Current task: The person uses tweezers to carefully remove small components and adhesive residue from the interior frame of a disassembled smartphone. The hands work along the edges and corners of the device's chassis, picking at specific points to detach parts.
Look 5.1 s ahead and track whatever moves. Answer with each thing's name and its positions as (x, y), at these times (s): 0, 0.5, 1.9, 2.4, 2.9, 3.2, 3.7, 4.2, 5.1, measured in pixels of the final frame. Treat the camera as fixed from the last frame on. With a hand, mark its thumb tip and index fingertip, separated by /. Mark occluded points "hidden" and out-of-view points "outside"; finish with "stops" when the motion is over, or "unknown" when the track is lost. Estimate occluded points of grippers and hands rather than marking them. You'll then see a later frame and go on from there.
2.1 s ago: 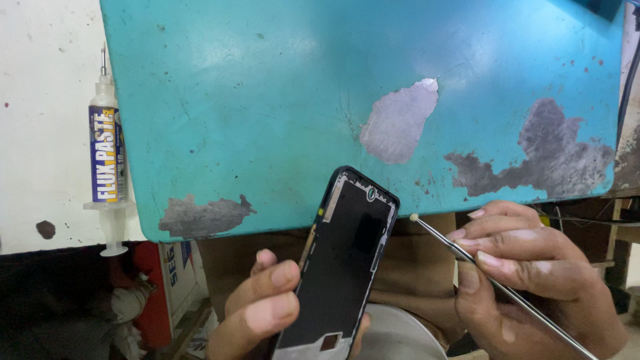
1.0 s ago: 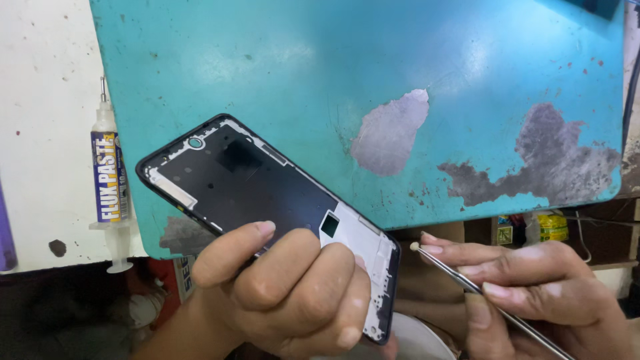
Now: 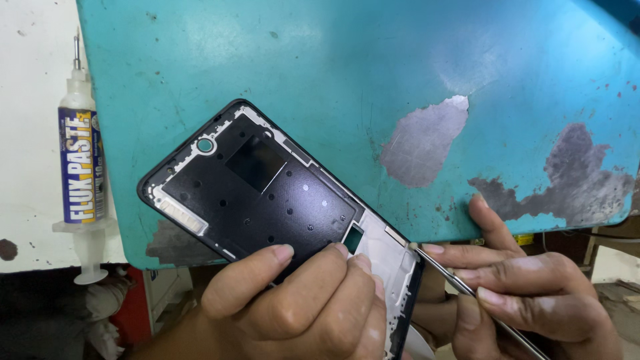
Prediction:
black smartphone frame: (290, 222) (308, 225) (330, 238) (328, 235) (330, 235) (327, 233) (327, 232) (327, 235) (362, 267)
metal tweezers: (490, 310) (497, 311) (481, 307) (479, 302) (492, 302) (485, 300) (485, 296) (498, 273) (545, 323)
tiny pale wad of residue: (413, 246) (417, 250) (398, 243) (393, 239) (398, 237) (394, 234) (392, 224) (434, 184) (456, 192)
left hand: (348, 281)/(364, 296) (348, 299)/(361, 310) (357, 291)/(368, 306) (358, 293)/(368, 304) (358, 296)/(367, 306) (358, 299)/(366, 304) (358, 293)/(370, 303) (359, 300)/(365, 304) outside
right hand: (466, 281)/(504, 285) (469, 279)/(502, 289) (462, 286)/(487, 281) (455, 275)/(485, 278) (462, 280)/(485, 272) (458, 282)/(485, 279) (452, 270)/(479, 270) (466, 263)/(490, 248) (481, 318)/(513, 316)

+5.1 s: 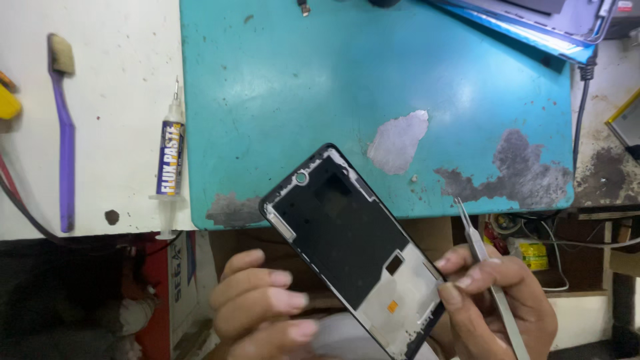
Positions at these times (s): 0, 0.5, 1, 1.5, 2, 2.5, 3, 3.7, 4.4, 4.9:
black smartphone frame: (355, 252) (337, 307) (335, 295) (328, 258) (329, 254) (328, 255) (325, 257) (323, 255) (319, 252) (319, 251)
metal tweezers: (493, 282) (520, 332) (544, 291) (490, 266) (480, 258) (453, 306) (444, 302) (439, 298) stops
tiny pale wad of residue: (414, 179) (414, 179) (414, 179) (414, 179) (412, 187) (388, 253) (381, 253) stops
left hand: (319, 339)/(303, 322) outside/(358, 248) (304, 350)/(367, 258) (329, 312)/(358, 229) (340, 320)/(370, 235) (341, 318)/(363, 234) (335, 316)/(364, 239) (334, 317)/(362, 239) (328, 310)/(358, 237) (325, 306)/(358, 236)
right hand: (448, 287)/(469, 279) (536, 355)/(522, 286) (499, 258)/(520, 238) (443, 222)/(465, 216) (436, 221)/(455, 218) (419, 296)/(434, 280) (413, 280)/(435, 281) (410, 276)/(433, 278) (418, 277)/(441, 274) (413, 281)/(433, 278)

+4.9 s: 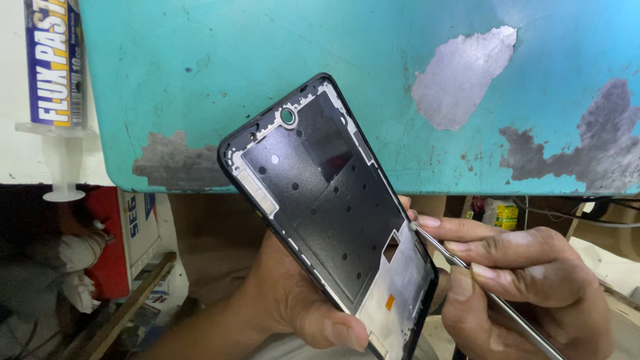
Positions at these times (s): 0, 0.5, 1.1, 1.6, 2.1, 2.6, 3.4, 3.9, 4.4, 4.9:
metal tweezers: (495, 300) (495, 301) (492, 311) (490, 318) (489, 311) (488, 317) (491, 322) (492, 289) (501, 264) (467, 251)
tiny pale wad of residue: (414, 225) (413, 227) (419, 234) (417, 236) (413, 229) (416, 236) (414, 232) (393, 180) (372, 131) (365, 148)
left hand: (354, 333)/(383, 197) (352, 337)/(384, 201) (353, 337)/(384, 201) (349, 341)/(383, 203) (356, 338)/(388, 205) (354, 341)/(388, 202) (347, 345)/(383, 202) (347, 338)/(384, 203) (351, 316)/(387, 205) (336, 313)/(392, 191)
right hand: (454, 267)/(490, 271) (451, 268)/(488, 269) (449, 273)/(490, 276) (446, 272)/(483, 279) (449, 266)/(483, 275) (453, 285)/(487, 296) (442, 267)/(483, 279) (433, 233)/(474, 251) (419, 180)/(466, 199) (402, 180)/(440, 197)

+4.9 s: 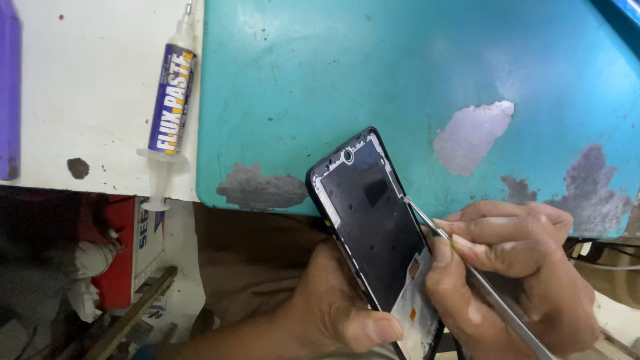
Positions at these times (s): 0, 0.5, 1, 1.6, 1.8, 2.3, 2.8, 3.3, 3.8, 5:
black smartphone frame: (378, 250) (383, 242) (381, 244) (383, 248) (382, 253) (380, 265) (381, 262) (368, 291) (374, 336) (391, 294)
metal tweezers: (485, 285) (491, 248) (489, 253) (511, 290) (509, 329) outside outside outside (573, 331) (522, 290)
tiny pale wad of residue: (406, 199) (387, 138) (382, 144) (408, 187) (433, 244) (445, 284) (449, 282) (452, 287) (446, 209) (440, 195)
left hand: (397, 325)/(420, 231) (408, 320)/(422, 223) (406, 320)/(415, 220) (396, 330)/(420, 232) (397, 331)/(412, 229) (398, 346)/(413, 240) (413, 344)/(415, 234) outside/(404, 235) outside/(408, 231) (473, 320)/(385, 232)
right hand: (433, 225)/(465, 243) (429, 180)/(462, 198) (421, 172)/(449, 195) (449, 231)/(481, 244) (452, 279)/(487, 290) (461, 316)/(499, 332) (476, 317)/(507, 337) (492, 326)/(532, 353) (483, 245)/(529, 268) (461, 244)/(511, 258)

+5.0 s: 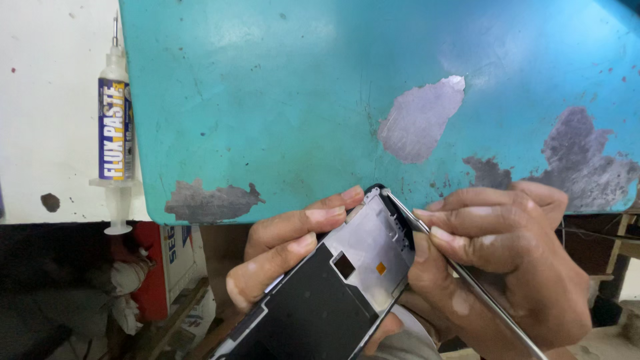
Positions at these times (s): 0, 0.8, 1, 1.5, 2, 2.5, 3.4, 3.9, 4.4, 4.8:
black smartphone frame: (315, 295) (309, 290) (313, 292) (313, 291) (299, 318) (291, 325) (268, 327) outside outside (322, 316)
metal tweezers: (470, 280) (467, 272) (472, 272) (486, 278) (555, 255) (602, 269) outside (535, 324) outside (615, 313)
tiny pale wad of residue: (385, 191) (381, 185) (378, 189) (382, 206) (450, 128) (523, 129) (544, 162) (556, 180) stops
left hand: (407, 315)/(305, 235) (403, 315)/(301, 237) (407, 311)/(303, 233) (399, 314)/(305, 229) outside/(305, 243) outside/(315, 237) (364, 359)/(286, 243) outside/(312, 292) (263, 311)/(317, 259) outside/(378, 269)
right hand: (413, 237)/(454, 248) (409, 233)/(449, 239) (403, 236)/(440, 231) (422, 243)/(462, 239) (471, 203)/(514, 180) (527, 207)/(570, 200) outside (446, 308)/(453, 249) outside (632, 310)/(606, 311)

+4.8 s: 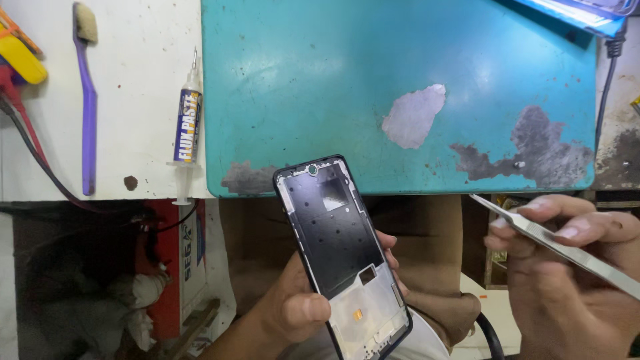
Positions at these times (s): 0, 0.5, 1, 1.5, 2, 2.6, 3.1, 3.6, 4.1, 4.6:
black smartphone frame: (343, 260) (335, 239) (337, 232) (336, 228) (338, 231) (341, 251) (325, 288) (330, 331) (350, 355) outside
metal tweezers: (565, 250) (469, 165) (448, 148) (456, 179) (475, 209) (568, 302) (522, 292) (481, 282) (578, 289) hidden
left hand: (325, 305)/(384, 235) (322, 285)/(367, 213) (328, 275)/(368, 212) (335, 271)/(365, 208) (341, 276)/(366, 209) (354, 308)/(358, 210) (387, 328)/(328, 238) (378, 358)/(344, 286) outside/(338, 312) outside
right hand: (574, 243)/(561, 252) (400, 170)/(462, 145) (384, 155)/(444, 129) (399, 187)/(449, 154) (404, 210)/(446, 191) (523, 303)/(558, 279) (546, 285)/(531, 266) (386, 312)/(403, 292) (471, 280)/(524, 275) (482, 291)/(483, 284)

